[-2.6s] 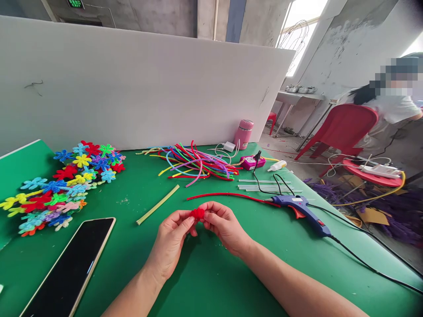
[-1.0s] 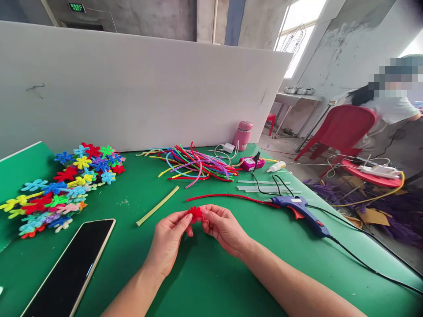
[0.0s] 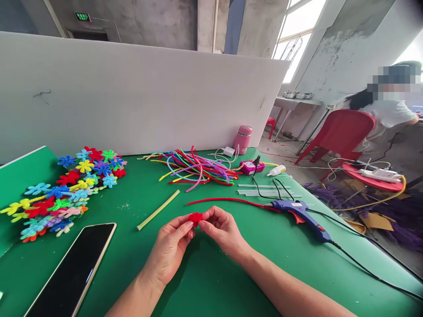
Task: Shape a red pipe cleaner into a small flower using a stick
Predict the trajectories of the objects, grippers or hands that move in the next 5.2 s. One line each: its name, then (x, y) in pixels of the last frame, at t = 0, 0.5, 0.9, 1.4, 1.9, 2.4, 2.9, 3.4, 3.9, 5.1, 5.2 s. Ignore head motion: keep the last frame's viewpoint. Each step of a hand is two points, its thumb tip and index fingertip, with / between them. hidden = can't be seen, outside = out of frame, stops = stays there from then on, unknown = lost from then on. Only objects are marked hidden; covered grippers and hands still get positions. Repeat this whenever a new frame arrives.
left hand: (194, 222)/(195, 216) (195, 223)/(198, 226) (190, 226)/(194, 229) (191, 228)/(192, 236) (197, 221)/(199, 221) (200, 224)/(200, 220) (200, 223)/(200, 219) (189, 214)/(194, 214) (193, 218)/(195, 222) (200, 226)/(202, 230) (200, 224)/(201, 229)
right hand: (199, 222)/(204, 223) (199, 221)/(203, 225) (199, 227)/(201, 230) (198, 228)/(201, 232) (203, 222)/(204, 223) (200, 220)/(201, 222) (200, 218)/(202, 221) (202, 217)/(200, 222) (200, 220)/(200, 219) (199, 226)/(200, 225) (199, 226)/(198, 224)

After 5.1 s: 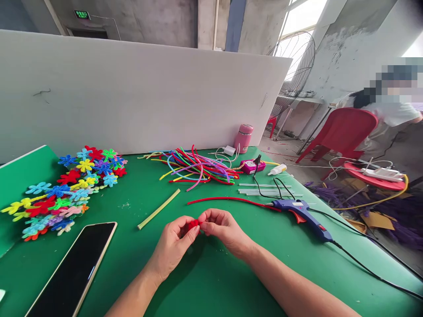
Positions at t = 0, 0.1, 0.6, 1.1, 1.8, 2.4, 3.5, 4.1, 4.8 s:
red pipe cleaner flower: (192, 225) (194, 224) (193, 222) (194, 223) (193, 225) (196, 229) (194, 228) (194, 231) (191, 234)
left hand: (201, 226)/(202, 229) (200, 224)/(201, 229) (197, 222)/(200, 224) (199, 223)/(200, 227) (201, 224)/(201, 229) (196, 219)/(200, 231) (199, 221)/(197, 234) (197, 221)/(198, 230) (194, 222)/(191, 228)
right hand: (200, 225)/(200, 225) (200, 226)/(198, 223) (200, 224)/(198, 224) (200, 225)/(200, 226) (200, 225)/(201, 227) (202, 221)/(204, 227) (201, 227)/(201, 231) (202, 229)/(200, 234) (200, 231)/(198, 236)

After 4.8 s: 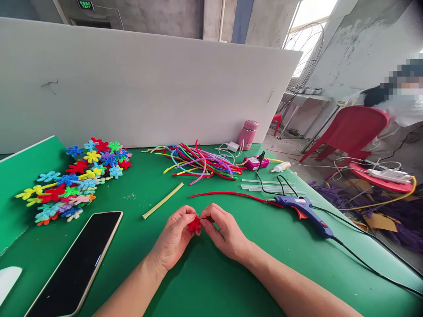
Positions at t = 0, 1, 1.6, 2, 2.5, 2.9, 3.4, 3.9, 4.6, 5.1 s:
red pipe cleaner flower: (194, 225) (195, 220) (195, 221) (195, 219) (201, 225) (205, 227) (196, 217) (198, 220) (197, 219) (200, 215)
left hand: (197, 213)/(195, 218) (202, 219)/(199, 225) (202, 220)/(198, 229) (204, 220)/(200, 229) (198, 228)/(205, 234) (200, 226)/(206, 232) (202, 218)/(199, 226) (205, 223)/(200, 232) (204, 219)/(200, 229) (203, 213)/(204, 215)
right hand: (203, 221)/(202, 226) (205, 218)/(202, 222) (203, 219)/(200, 223) (204, 218)/(203, 223) (209, 223)/(210, 229) (207, 223)/(210, 228) (205, 221)/(201, 222) (206, 220)/(211, 228) (203, 216)/(208, 223) (205, 212)/(210, 219)

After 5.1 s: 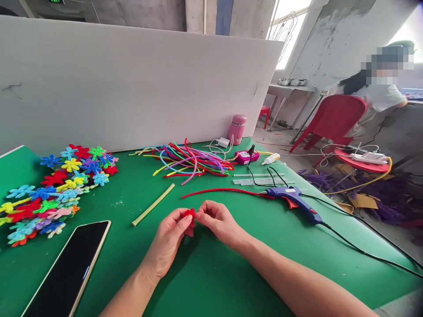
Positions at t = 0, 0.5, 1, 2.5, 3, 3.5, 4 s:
left hand: (193, 215)/(195, 216) (191, 213)/(193, 216) (193, 216)/(197, 217) (197, 219)/(198, 225) (192, 217)/(194, 223) (192, 216)/(196, 220) (193, 217)/(195, 225)
right hand: (195, 213)/(202, 219) (197, 207)/(197, 215) (196, 220)/(191, 218) (202, 218)/(195, 220) (199, 217)/(192, 217) (194, 219)/(194, 220) (193, 216)/(197, 220)

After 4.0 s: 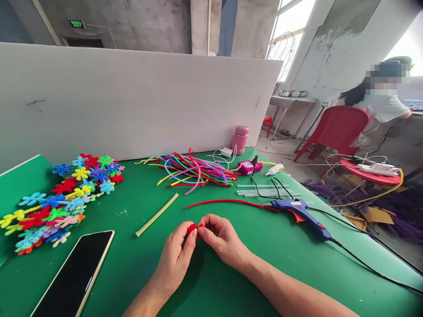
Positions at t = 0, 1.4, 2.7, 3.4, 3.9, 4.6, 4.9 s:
red pipe cleaner flower: (194, 228) (194, 234) (195, 238) (194, 237) (190, 227) (196, 233) (193, 228)
left hand: (198, 230)/(199, 238) (198, 233)/(197, 241) (199, 235)/(196, 244) (202, 239)/(201, 245) (194, 227)/(191, 236) (202, 235)/(198, 242) (195, 228)/(195, 232)
right hand: (198, 228)/(201, 233) (201, 233)/(200, 238) (203, 239)/(199, 240) (198, 233)/(205, 241) (194, 234)/(198, 241) (201, 237)/(209, 243) (200, 225)/(204, 236)

